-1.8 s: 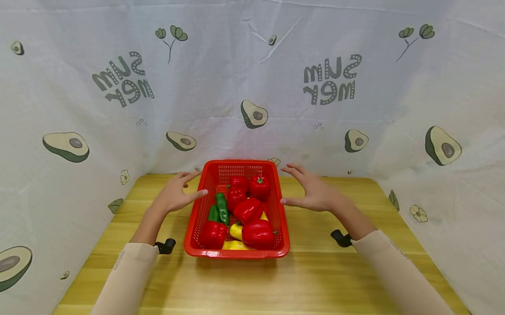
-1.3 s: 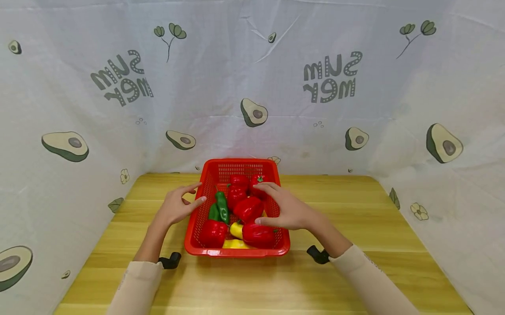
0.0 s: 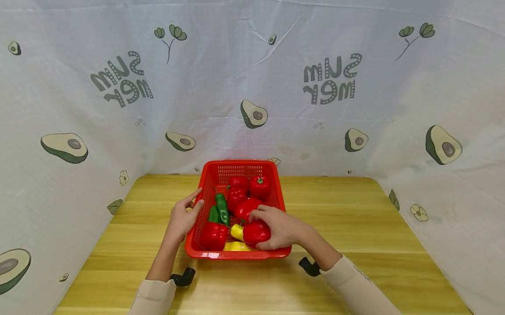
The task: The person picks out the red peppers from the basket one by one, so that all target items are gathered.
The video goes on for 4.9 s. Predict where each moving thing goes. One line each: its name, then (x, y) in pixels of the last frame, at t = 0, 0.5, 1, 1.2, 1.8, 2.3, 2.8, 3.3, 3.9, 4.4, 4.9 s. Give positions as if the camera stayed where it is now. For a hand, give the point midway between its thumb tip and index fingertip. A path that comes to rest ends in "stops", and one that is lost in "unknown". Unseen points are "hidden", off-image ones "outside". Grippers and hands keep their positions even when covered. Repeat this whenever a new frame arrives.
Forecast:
red bell pepper: (257, 233) (257, 231) (260, 223) (262, 218) (283, 201) (300, 194) stops
right hand: (263, 239) (262, 235) (261, 226) (261, 218) (287, 199) (307, 192) (312, 192) (309, 190) (309, 191) (306, 181) (275, 189)

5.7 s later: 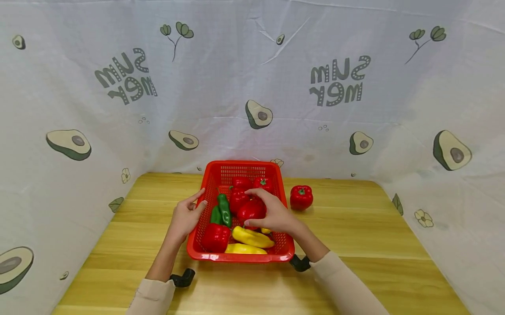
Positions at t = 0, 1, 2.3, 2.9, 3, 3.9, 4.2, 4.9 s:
red bell pepper: (251, 212) (250, 214) (288, 193) (321, 185) (325, 186) (326, 196) stops
right hand: (254, 210) (254, 217) (297, 193) (332, 183) (336, 183) (339, 192) (338, 194) (344, 193)

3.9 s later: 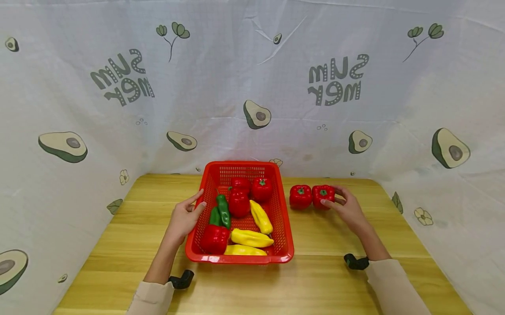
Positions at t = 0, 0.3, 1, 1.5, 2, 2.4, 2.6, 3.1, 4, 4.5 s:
red bell pepper: (215, 240) (215, 240) (215, 240) (215, 240) (215, 240) (215, 240) (215, 240) (215, 240) (227, 237) (230, 236)
right hand: (338, 192) (337, 194) (342, 193) (336, 186) (302, 191) (262, 207) (248, 215) (219, 233) (231, 236) (232, 235)

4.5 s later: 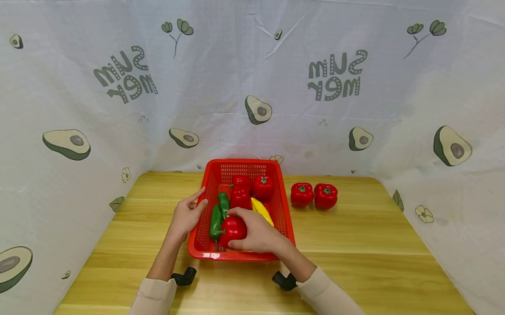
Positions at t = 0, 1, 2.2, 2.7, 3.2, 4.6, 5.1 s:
red bell pepper: (234, 232) (270, 204) (306, 206) (304, 212) stops
right hand: (236, 231) (284, 204) (322, 204) (319, 211) (320, 212) (288, 183) (274, 180)

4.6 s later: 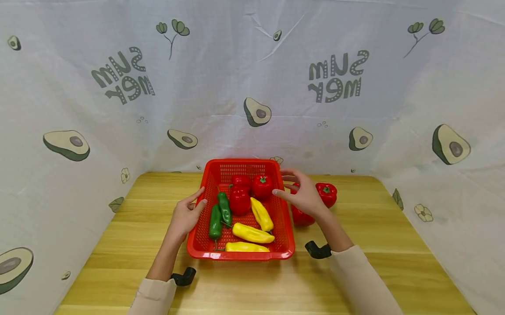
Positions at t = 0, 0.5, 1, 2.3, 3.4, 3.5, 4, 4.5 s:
red bell pepper: (262, 186) (262, 186) (261, 183) (256, 188) (257, 185) (258, 185) (272, 189) (296, 190)
right hand: (287, 182) (273, 179) (266, 181) (262, 189) (264, 185) (265, 185) (281, 187) (308, 189)

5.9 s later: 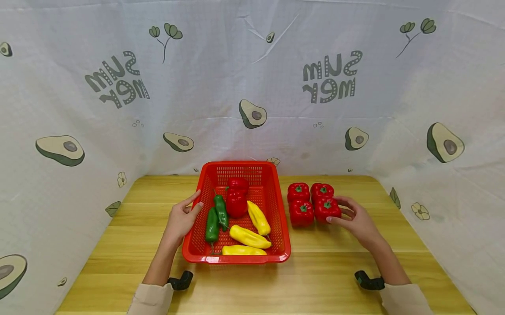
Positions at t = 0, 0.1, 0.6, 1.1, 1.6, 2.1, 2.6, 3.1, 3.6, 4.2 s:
right hand: (342, 207) (341, 208) (341, 211) (344, 208) (335, 190) (287, 175) (247, 175) (238, 187) (237, 198) (243, 205)

